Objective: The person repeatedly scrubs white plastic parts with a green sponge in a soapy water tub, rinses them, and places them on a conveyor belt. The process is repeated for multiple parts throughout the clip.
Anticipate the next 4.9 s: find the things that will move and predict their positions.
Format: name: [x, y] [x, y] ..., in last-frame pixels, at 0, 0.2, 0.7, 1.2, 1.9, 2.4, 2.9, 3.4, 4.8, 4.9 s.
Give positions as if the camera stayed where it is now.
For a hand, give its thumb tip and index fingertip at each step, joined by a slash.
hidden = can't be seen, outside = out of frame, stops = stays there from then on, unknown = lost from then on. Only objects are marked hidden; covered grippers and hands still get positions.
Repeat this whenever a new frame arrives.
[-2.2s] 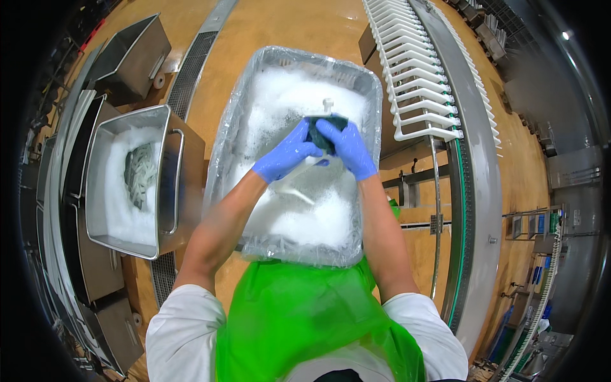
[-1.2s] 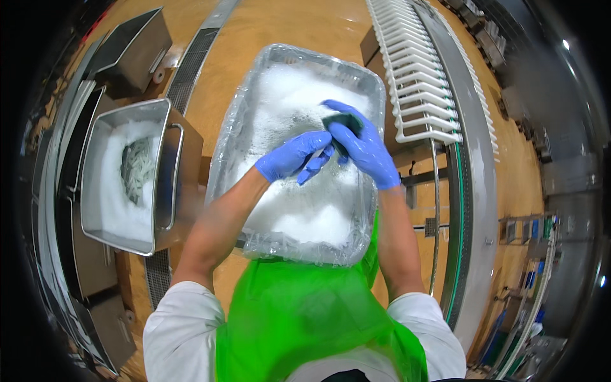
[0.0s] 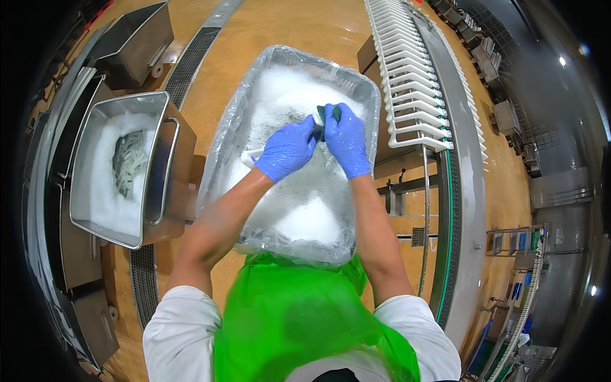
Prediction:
green scouring sponge: [327, 117] [331, 131] [371, 142] [304, 163] hidden hidden hidden hidden [386, 131] [370, 126]
white plastic hook part: [272, 146] [273, 141] [307, 133] [337, 111] [423, 146] [427, 152] stops
left hand: [318, 135]/[311, 131] [314, 131]/[313, 125] [319, 138]/[331, 137] [336, 124]/[344, 104] [433, 149]/[445, 139] [433, 155]/[450, 148] [327, 119]/[334, 110] [263, 162]/[266, 156] [275, 178]/[277, 175] [278, 176]/[279, 172]
right hand: [326, 108]/[332, 113] [331, 126]/[339, 119] [369, 134]/[367, 131] [312, 169]/[308, 164] [306, 172]/[301, 167] [303, 177]/[299, 172] [298, 183]/[297, 181] [306, 173]/[305, 174] [390, 136]/[389, 130] [374, 131]/[372, 126]

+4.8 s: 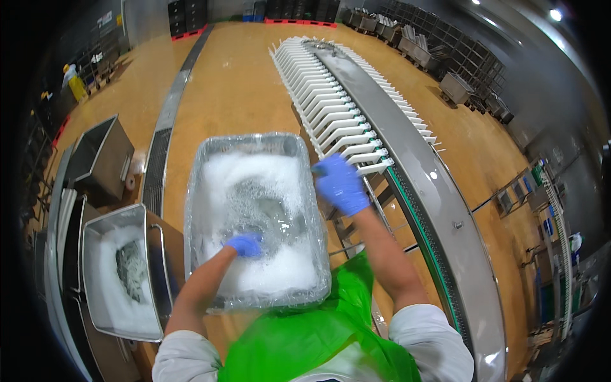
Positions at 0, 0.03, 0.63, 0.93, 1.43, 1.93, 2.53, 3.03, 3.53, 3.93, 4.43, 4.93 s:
green scouring sponge: [317, 172] [302, 174] [254, 205] [251, 207] [242, 211] [241, 202] [241, 192] [235, 204] [277, 195] [258, 197] stops
white plastic hook part: hidden hidden [236, 219] [249, 229] [243, 225] [235, 222] [225, 218] [240, 208] [255, 197] [235, 237] [240, 241] [247, 202]
left hand: [254, 248]/[256, 245] [256, 246]/[257, 242] [241, 233]/[245, 229] [243, 223]/[247, 215] [233, 208]/[233, 211] [242, 206]/[242, 207] [227, 198]/[229, 202] [219, 195]/[217, 186] [252, 212]/[246, 205] [246, 198]/[247, 214] [250, 205]/[255, 214] [256, 211]/[249, 205]
right hand: [321, 174]/[320, 170] [306, 177]/[303, 173] [247, 204]/[247, 208] [239, 209]/[241, 215] [238, 199]/[233, 210] [239, 191]/[242, 195] [238, 205]/[239, 201] [236, 215]/[237, 217] [269, 189]/[268, 194] [251, 199]/[251, 196] [247, 189]/[250, 198] [339, 167]/[335, 162]

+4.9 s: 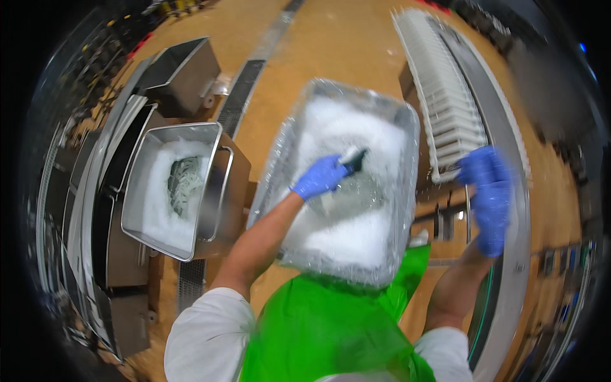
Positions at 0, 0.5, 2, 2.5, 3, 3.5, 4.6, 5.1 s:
green scouring sponge: [356, 161] [349, 170] [362, 195] [367, 173] [362, 173] [368, 185] [375, 174] [387, 197]
white plastic hook part: [346, 158] [340, 166] [333, 196] [333, 190] [332, 183] [332, 176] [358, 212] [366, 158]
left hand: [353, 171]/[345, 161] [342, 176]/[336, 176] [357, 190]/[351, 192] [346, 179]/[343, 179] [366, 192]/[359, 191] [347, 163]/[350, 168] [372, 177]/[378, 199] [356, 188]/[339, 191]
right hand: [476, 169]/[470, 160] [413, 303]/[423, 294] [365, 191]/[372, 188] [366, 180]/[361, 165] [359, 166]/[363, 170] [370, 186]/[366, 183] [379, 172]/[379, 174] [385, 189]/[385, 192]

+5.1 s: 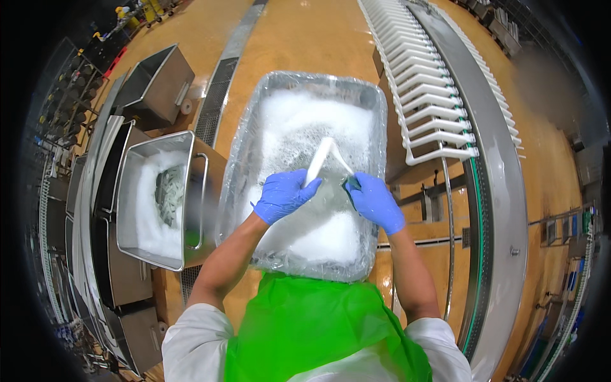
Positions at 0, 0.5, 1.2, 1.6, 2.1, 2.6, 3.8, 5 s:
green scouring sponge: [351, 187] [351, 133] [329, 138] [324, 144] [317, 151] [343, 138] [360, 147] [328, 140]
white plastic hook part: [325, 149] [333, 154] [302, 137] [292, 162] [320, 135] [324, 135] [297, 127] [309, 153]
left hand: [317, 182]/[301, 187] [315, 178]/[304, 171] [299, 186]/[306, 183] [293, 169]/[293, 176] [291, 143]/[306, 165] [291, 139]/[319, 165] [316, 127]/[316, 133] [299, 133]/[321, 156]
right hand: [347, 180]/[350, 182] [329, 140]/[326, 142] [297, 148]/[297, 147] [326, 165]/[336, 153] [305, 146]/[306, 147] [329, 134]/[330, 132] [353, 153]/[354, 156] [316, 138]/[313, 147]

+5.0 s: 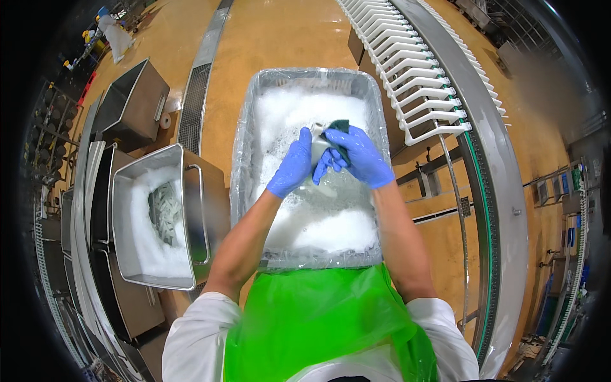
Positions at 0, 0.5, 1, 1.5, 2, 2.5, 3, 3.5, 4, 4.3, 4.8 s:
green scouring sponge: [338, 133] [321, 131] [320, 174] [339, 160] [346, 133] [333, 139] [364, 132] [334, 147] [330, 181] [342, 149] [348, 158]
white plastic hook part: [317, 148] [304, 146] [303, 181] [304, 161] [311, 165] [303, 172] [297, 161] [296, 182] [300, 159] [316, 154] [309, 159]
left hand: [306, 129]/[328, 149] [297, 134]/[317, 156] [311, 169]/[310, 162] [327, 160]/[326, 154] [323, 139]/[322, 162] [316, 133]/[319, 156] [307, 131]/[309, 156] [318, 146]/[322, 166] [323, 157]/[320, 152] [336, 165]/[325, 134] [323, 160]/[320, 156]
right hand: [326, 131]/[323, 141] [312, 133]/[313, 143] [326, 178]/[323, 171] [332, 145]/[334, 149] [347, 133]/[346, 127] [348, 146]/[339, 133] [361, 131]/[359, 123] [333, 127]/[324, 129] [337, 179]/[336, 178] [332, 149]/[324, 148] [339, 150]/[341, 153]

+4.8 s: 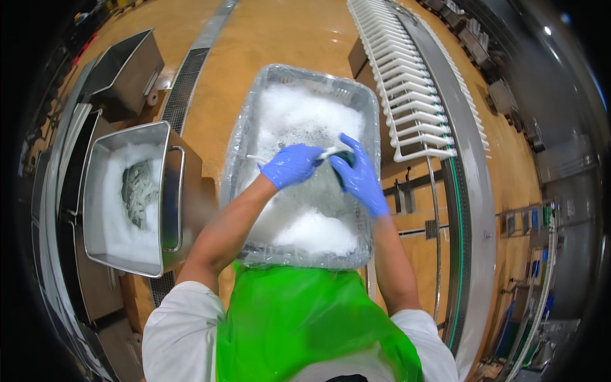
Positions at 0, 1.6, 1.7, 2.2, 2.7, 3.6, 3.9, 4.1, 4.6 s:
green scouring sponge: [342, 162] [347, 126] [353, 125] [298, 137] [300, 194] [332, 208] hidden hidden hidden
white plastic hook part: [301, 159] [310, 145] [309, 145] [313, 136] [288, 148] [406, 153] [409, 140] [406, 144] [405, 148]
left hand: [315, 161]/[312, 157] [316, 156]/[323, 156] [317, 154]/[323, 152] [295, 108]/[318, 103] [282, 99]/[296, 125] [443, 163]/[453, 150] [446, 158]/[454, 150] [444, 161]/[453, 153] [336, 142]/[339, 132]
right hand: [336, 153]/[335, 157] [352, 118]/[351, 123] [352, 118]/[352, 120] [303, 149]/[318, 128] [285, 193]/[304, 194] [333, 211]/[334, 210] [338, 222]/[337, 220] [338, 222]/[336, 220] [342, 208]/[339, 203]

